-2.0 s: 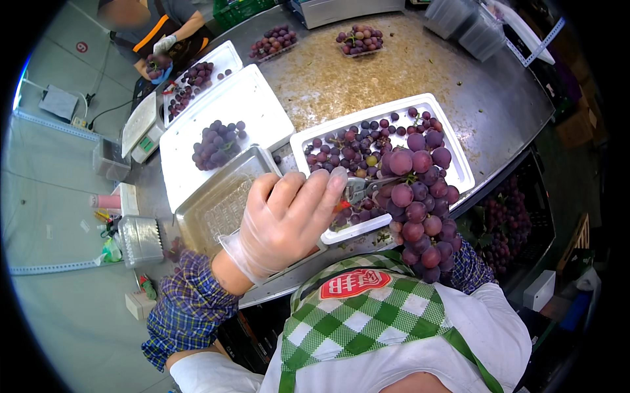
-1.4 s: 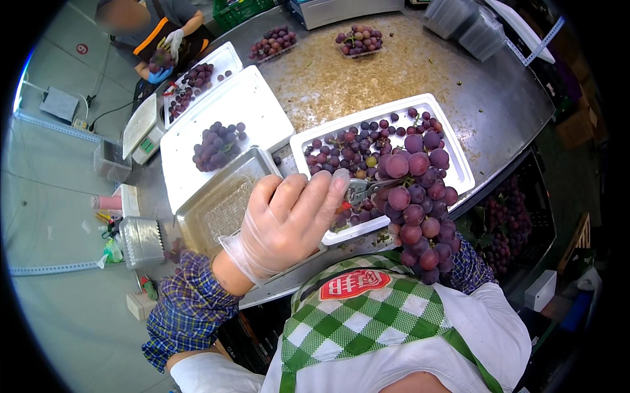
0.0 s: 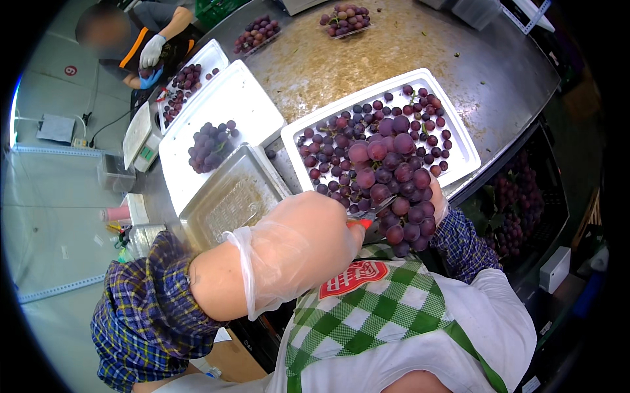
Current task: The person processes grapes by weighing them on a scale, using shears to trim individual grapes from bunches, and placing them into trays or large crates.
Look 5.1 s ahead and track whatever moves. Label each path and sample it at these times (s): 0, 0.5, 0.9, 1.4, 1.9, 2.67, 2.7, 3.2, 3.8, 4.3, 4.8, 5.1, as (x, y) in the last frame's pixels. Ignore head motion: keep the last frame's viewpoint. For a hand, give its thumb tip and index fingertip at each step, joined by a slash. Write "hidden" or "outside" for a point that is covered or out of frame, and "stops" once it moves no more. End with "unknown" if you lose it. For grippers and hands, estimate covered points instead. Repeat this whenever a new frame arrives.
large purple grape bunch: (396, 185) (391, 186) (390, 184) (403, 166) (407, 163) (419, 156) (419, 157) (417, 163) (414, 167) (415, 165) (414, 171) (414, 171)
red-handled shears: (366, 220) (376, 212) (374, 206) (347, 223) (361, 220) (331, 215) (330, 213) (368, 221) (384, 222) (376, 210) (379, 224) (381, 227)
left hand: (357, 229)/(329, 238) (371, 226)/(331, 233) (372, 210)/(337, 220) (325, 246)/(330, 218) (351, 245)/(343, 207) (332, 246)/(320, 209) (328, 244)/(316, 205) (346, 251)/(349, 202) (363, 251)/(354, 216) (351, 232)/(359, 191) (350, 246)/(359, 204) (354, 249)/(360, 206)
right hand: (411, 164)/(386, 161) (409, 163)/(381, 168) (404, 164)/(378, 169) (416, 149)/(390, 144) (416, 153)/(396, 148) (436, 141)/(410, 140) (436, 141)/(410, 140) (433, 146)/(406, 144) (432, 150)/(403, 146) (430, 152)/(404, 148) (429, 157)/(404, 155) (428, 158)/(405, 150)

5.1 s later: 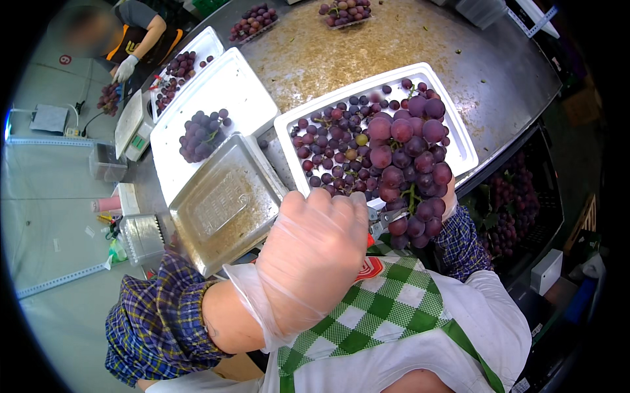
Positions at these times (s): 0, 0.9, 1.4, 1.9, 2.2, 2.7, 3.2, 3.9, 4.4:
large purple grape bunch: (411, 167) (416, 123) (417, 109) (432, 83) (449, 76) (455, 79) (471, 92) (484, 96) (491, 111)
red-handled shears: (375, 225) (332, 221) (340, 219) (385, 225) (406, 201) (412, 195) (418, 194) (424, 192) (428, 194)
left hand: (346, 247)/(354, 202) (324, 251)/(317, 212) (326, 249)/(313, 209) (376, 266)/(375, 220) (398, 241)/(400, 204) (411, 232)/(407, 194) (417, 227)/(413, 194) (423, 226)/(411, 185) (422, 227)/(428, 202)
right hand: (426, 154)/(403, 145) (439, 116)/(417, 99) (440, 107)/(419, 89) (461, 85)/(433, 63) (477, 81)/(452, 57) (483, 86)/(468, 65) (500, 107)/(484, 79) (514, 120)/(493, 85) (552, 117)/(543, 67)

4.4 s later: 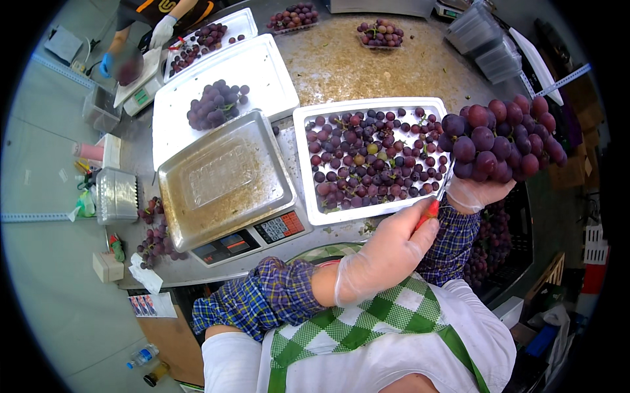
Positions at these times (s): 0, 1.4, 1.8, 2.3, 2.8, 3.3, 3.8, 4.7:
large purple grape bunch: (499, 140) (492, 141) (484, 136) (475, 135) (453, 149) (443, 141) (448, 133) (468, 132)
red-handled shears: (438, 197) (430, 194) (423, 200) (385, 149) (394, 155) (385, 145) (371, 173) (434, 238)
left hand: (432, 224)/(435, 207) (426, 215)/(424, 211) (416, 220)/(425, 221) (417, 193)/(392, 156) (411, 190)/(395, 161) (400, 171)/(395, 163) (377, 202)/(384, 187) (423, 260)/(436, 262)
right hand: (544, 150)/(544, 114) (521, 152)/(520, 117) (513, 134)/(511, 104) (490, 132)/(490, 107) (450, 165)/(450, 142) (440, 148)/(439, 129) (426, 126)/(431, 102) (458, 126)/(463, 117)

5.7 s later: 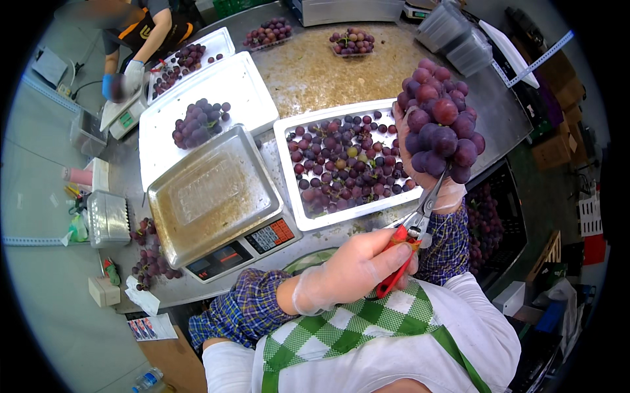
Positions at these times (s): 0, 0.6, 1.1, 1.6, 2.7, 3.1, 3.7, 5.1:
large purple grape bunch: (440, 121) (439, 119) (448, 112) (437, 115) (413, 172) (407, 191) (391, 203) (392, 203)
red-handled shears: (415, 225) (409, 227) (392, 235) (363, 232) (332, 198) (324, 211) (339, 227) (369, 194)
left hand: (408, 247)/(418, 257) (401, 248)/(412, 253) (386, 254)/(398, 260) (359, 255)/(367, 243) (337, 214)/(339, 210) (315, 237)/(320, 201) (330, 243)/(327, 238) (354, 225)/(327, 219)
right hand: (438, 129)/(440, 112) (416, 132)/(426, 122) (423, 120)/(429, 107) (408, 125)/(417, 109) (411, 182)/(385, 190) (419, 193)/(388, 185) (400, 194)/(373, 201) (403, 194)/(380, 194)

